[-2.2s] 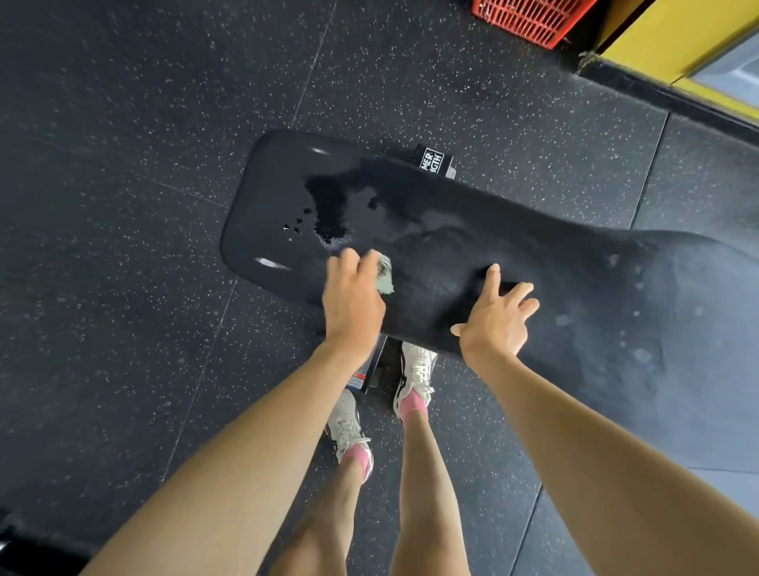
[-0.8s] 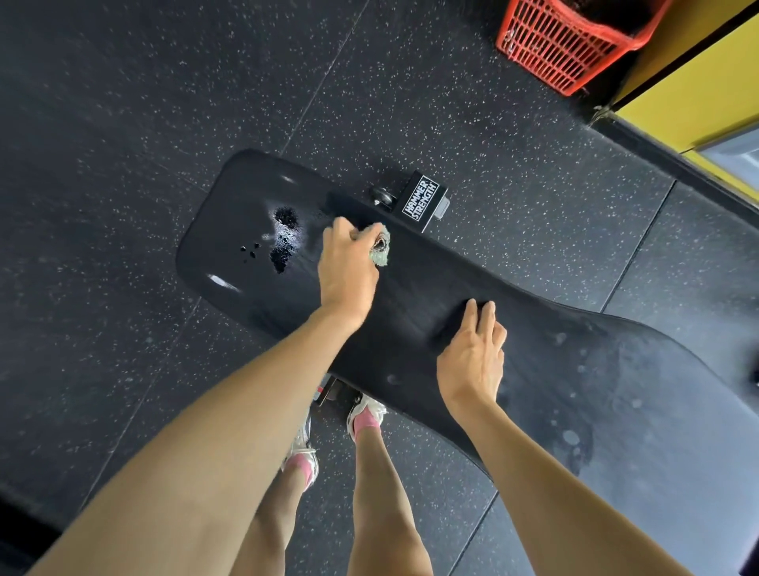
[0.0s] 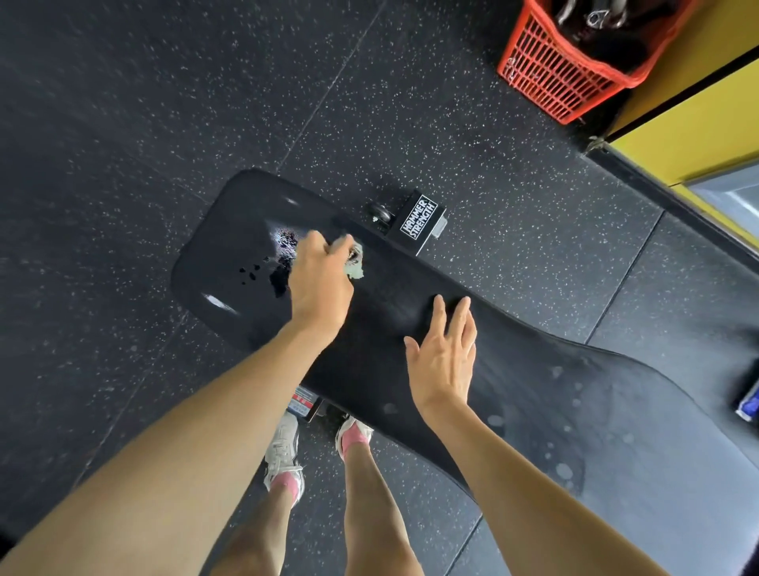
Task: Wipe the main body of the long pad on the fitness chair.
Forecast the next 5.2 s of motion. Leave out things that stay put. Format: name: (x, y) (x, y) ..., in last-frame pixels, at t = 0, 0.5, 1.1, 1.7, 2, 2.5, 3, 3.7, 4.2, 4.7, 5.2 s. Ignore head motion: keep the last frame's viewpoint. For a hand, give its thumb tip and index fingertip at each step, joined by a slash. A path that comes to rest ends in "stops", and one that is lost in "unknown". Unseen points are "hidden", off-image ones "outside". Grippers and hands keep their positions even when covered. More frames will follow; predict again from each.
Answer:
small green cleaning cloth: (352, 260) (360, 279) (380, 239) (400, 261) (278, 202) (252, 188) (257, 191) (293, 222) (332, 214) (360, 233) (438, 317)
left hand: (326, 275)/(350, 242) (315, 286)/(350, 265) (355, 248)/(367, 225) (377, 253)/(399, 239) (254, 211)/(274, 184) (225, 192)/(251, 168) (222, 192)/(256, 182) (246, 221)/(273, 220) (311, 211)/(327, 207) (325, 236)/(355, 221) (430, 299)/(437, 315)
right hand: (412, 332)/(444, 293) (363, 315)/(399, 263) (384, 303)/(437, 265) (369, 290)/(424, 265) (313, 258)/(370, 247) (311, 261)/(364, 248) (315, 256)/(367, 242) (306, 257)/(354, 240) (314, 265)/(357, 246) (367, 300)/(403, 278) (394, 354)/(430, 329)

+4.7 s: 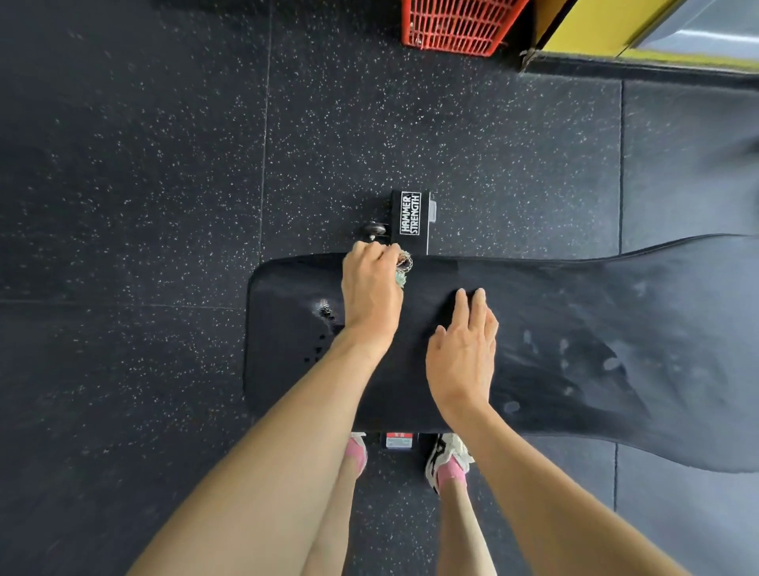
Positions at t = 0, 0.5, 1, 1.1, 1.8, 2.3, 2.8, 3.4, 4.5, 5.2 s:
small green cleaning cloth: (403, 267) (521, 306) (287, 312) (330, 358) (337, 308) (388, 389) (412, 353) (321, 389) (284, 376) (324, 414)
left hand: (373, 288)/(393, 259) (505, 294)/(517, 303) (261, 340)/(286, 303) (289, 367)/(327, 343) (312, 330)/(337, 307) (360, 390)/(385, 385) (376, 370)/(403, 337) (309, 418)/(313, 378) (264, 402)/(269, 370) (302, 448)/(320, 411)
right hand: (446, 325)/(467, 287) (500, 361)/(517, 320) (400, 351)/(417, 305) (392, 358)/(407, 311) (416, 371)/(432, 318) (433, 379)/(448, 327) (430, 390)/(441, 336) (426, 414)/(425, 359) (406, 413)/(386, 359) (388, 399)/(384, 347)

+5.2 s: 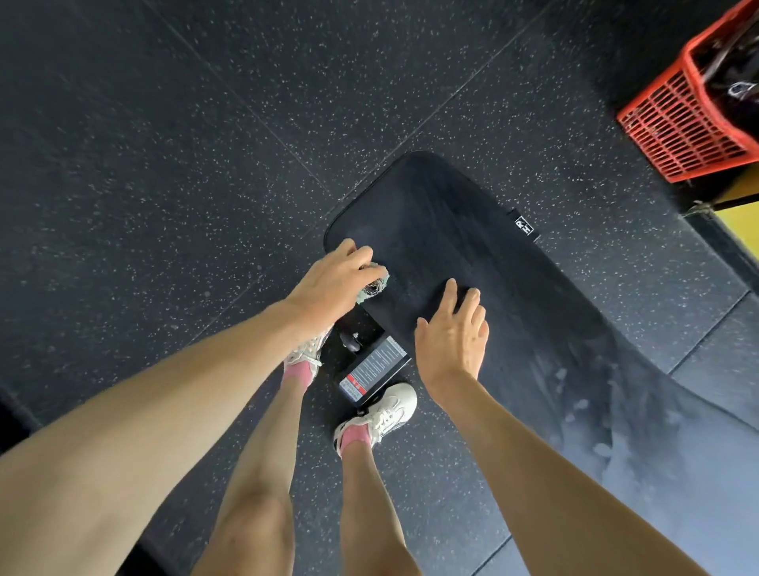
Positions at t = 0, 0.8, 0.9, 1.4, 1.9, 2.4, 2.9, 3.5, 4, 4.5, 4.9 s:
small green cleaning cloth: (372, 284) (390, 276) (381, 271) (385, 208) (382, 191) (344, 253) (344, 245) (394, 309) (436, 356) (476, 409) (467, 384)
left hand: (335, 292)/(372, 279) (357, 272)/(392, 267) (349, 265)/(387, 266) (360, 203)/(393, 203) (361, 184)/(394, 179) (312, 246)/(354, 246) (314, 253)/(351, 235) (359, 315)/(392, 300) (405, 360)/(432, 345) (453, 407)/(477, 391) (439, 396)/(463, 364)
right hand: (426, 315)/(458, 277) (407, 283)/(459, 262) (401, 277)/(454, 259) (392, 244)/(443, 236) (390, 256)/(439, 245) (375, 290)/(418, 272) (372, 355)/(407, 326) (389, 377)/(428, 345) (435, 436)/(483, 408) (474, 456)/(502, 427) (521, 493)/(535, 468)

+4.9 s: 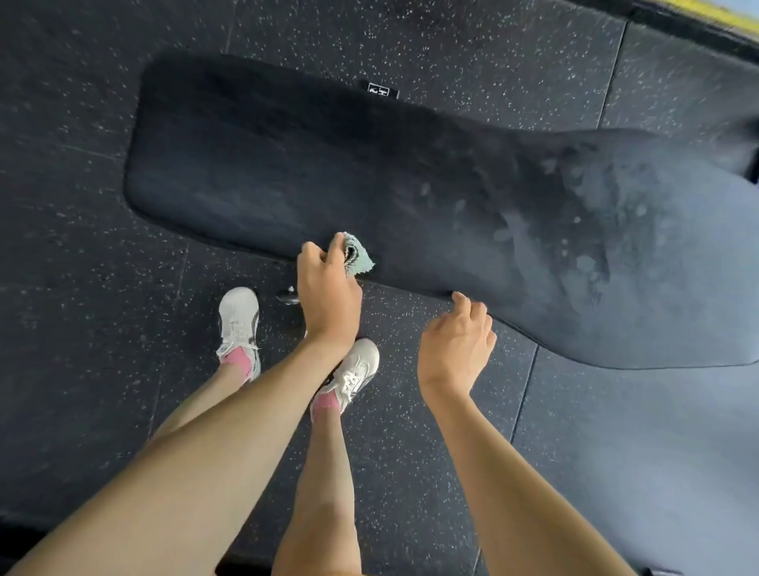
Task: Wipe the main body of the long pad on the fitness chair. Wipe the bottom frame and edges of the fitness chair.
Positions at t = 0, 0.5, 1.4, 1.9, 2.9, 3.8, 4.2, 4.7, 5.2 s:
small green cleaning cloth: (355, 255) (410, 267) (483, 247) (417, 218) (292, 199) (267, 163) (268, 185) (282, 181) (297, 173)
left hand: (336, 282)/(340, 240) (385, 287)/(398, 249) (486, 238)/(497, 246) (408, 212)/(428, 185) (287, 193)/(303, 166) (236, 155)/(254, 133) (244, 153)/(263, 162) (254, 162)/(269, 149) (284, 181)/(293, 158)
right hand: (454, 318)/(461, 291) (521, 339)/(536, 313) (508, 264)/(496, 259) (439, 229)/(428, 216) (307, 190)/(298, 190) (278, 184)/(283, 165) (283, 194)/(311, 156) (295, 184)/(292, 173) (314, 180)/(290, 166)

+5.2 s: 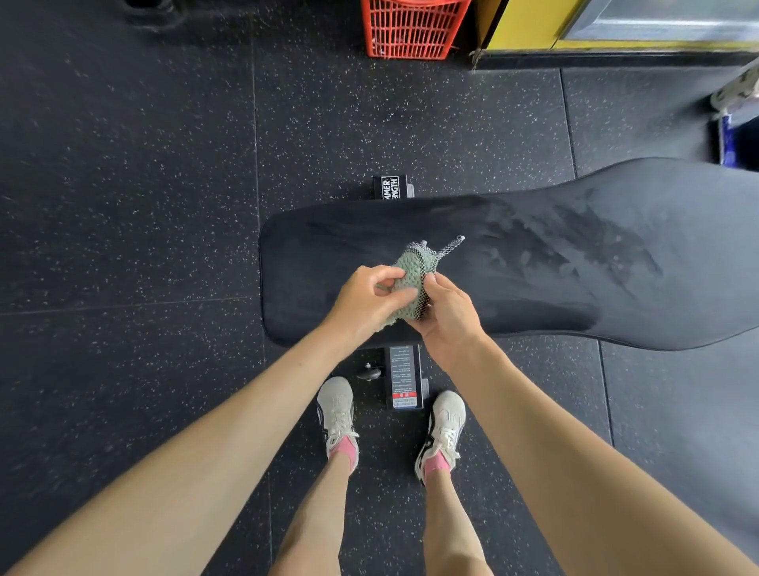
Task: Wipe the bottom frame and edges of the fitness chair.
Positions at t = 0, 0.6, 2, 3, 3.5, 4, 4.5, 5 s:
small green cleaning cloth: (413, 279) (407, 290) (386, 307) (391, 293) (399, 278) (394, 286) (380, 288) (388, 288)
left hand: (414, 289)/(406, 269) (399, 282)/(414, 273) (280, 313)/(316, 284) (298, 236)/(301, 252) (387, 245)/(383, 258) (388, 257)/(394, 268) (354, 248)/(357, 247) (367, 303)/(375, 257)
right hand: (424, 279)/(401, 274) (406, 275)/(405, 270) (489, 334)/(469, 300) (480, 272)/(475, 270) (419, 269)/(407, 263) (454, 284)/(445, 262) (406, 281)/(408, 272) (407, 294)/(412, 266)

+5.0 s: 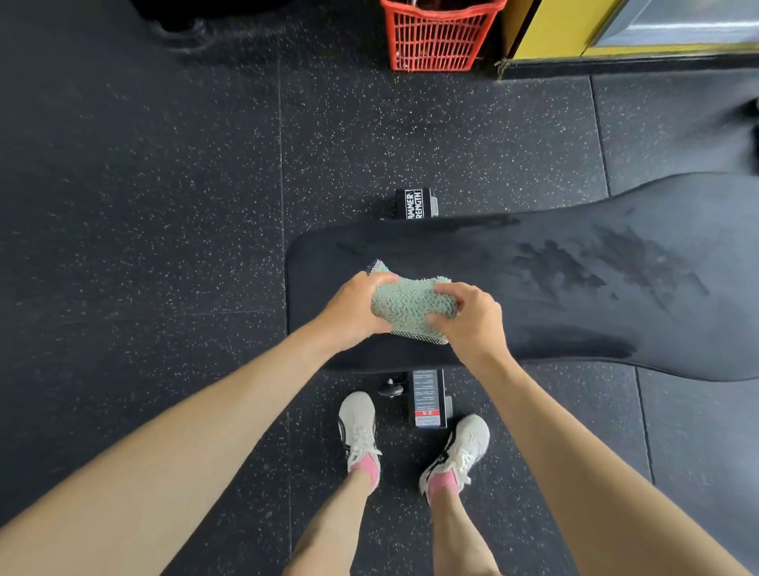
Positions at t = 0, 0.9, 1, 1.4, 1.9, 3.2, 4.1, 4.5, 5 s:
small green cleaning cloth: (412, 308) (525, 310) (519, 311) (437, 279) (392, 263) (276, 293) (279, 291) (277, 285) (274, 338)
left hand: (390, 324)/(398, 276) (522, 313)/(508, 297) (508, 306)/(507, 289) (419, 264)/(438, 255) (361, 264)/(383, 257) (258, 294)/(276, 284) (276, 297)/(276, 282) (273, 290)/(276, 278) (269, 336)/(278, 330)
right hand: (431, 314)/(436, 285) (531, 309)/(547, 317) (523, 309)/(535, 306) (443, 278)/(439, 276) (375, 279)/(408, 249) (311, 331)/(349, 369) (316, 331)/(339, 359) (310, 333)/(339, 365) (312, 333)/(351, 363)

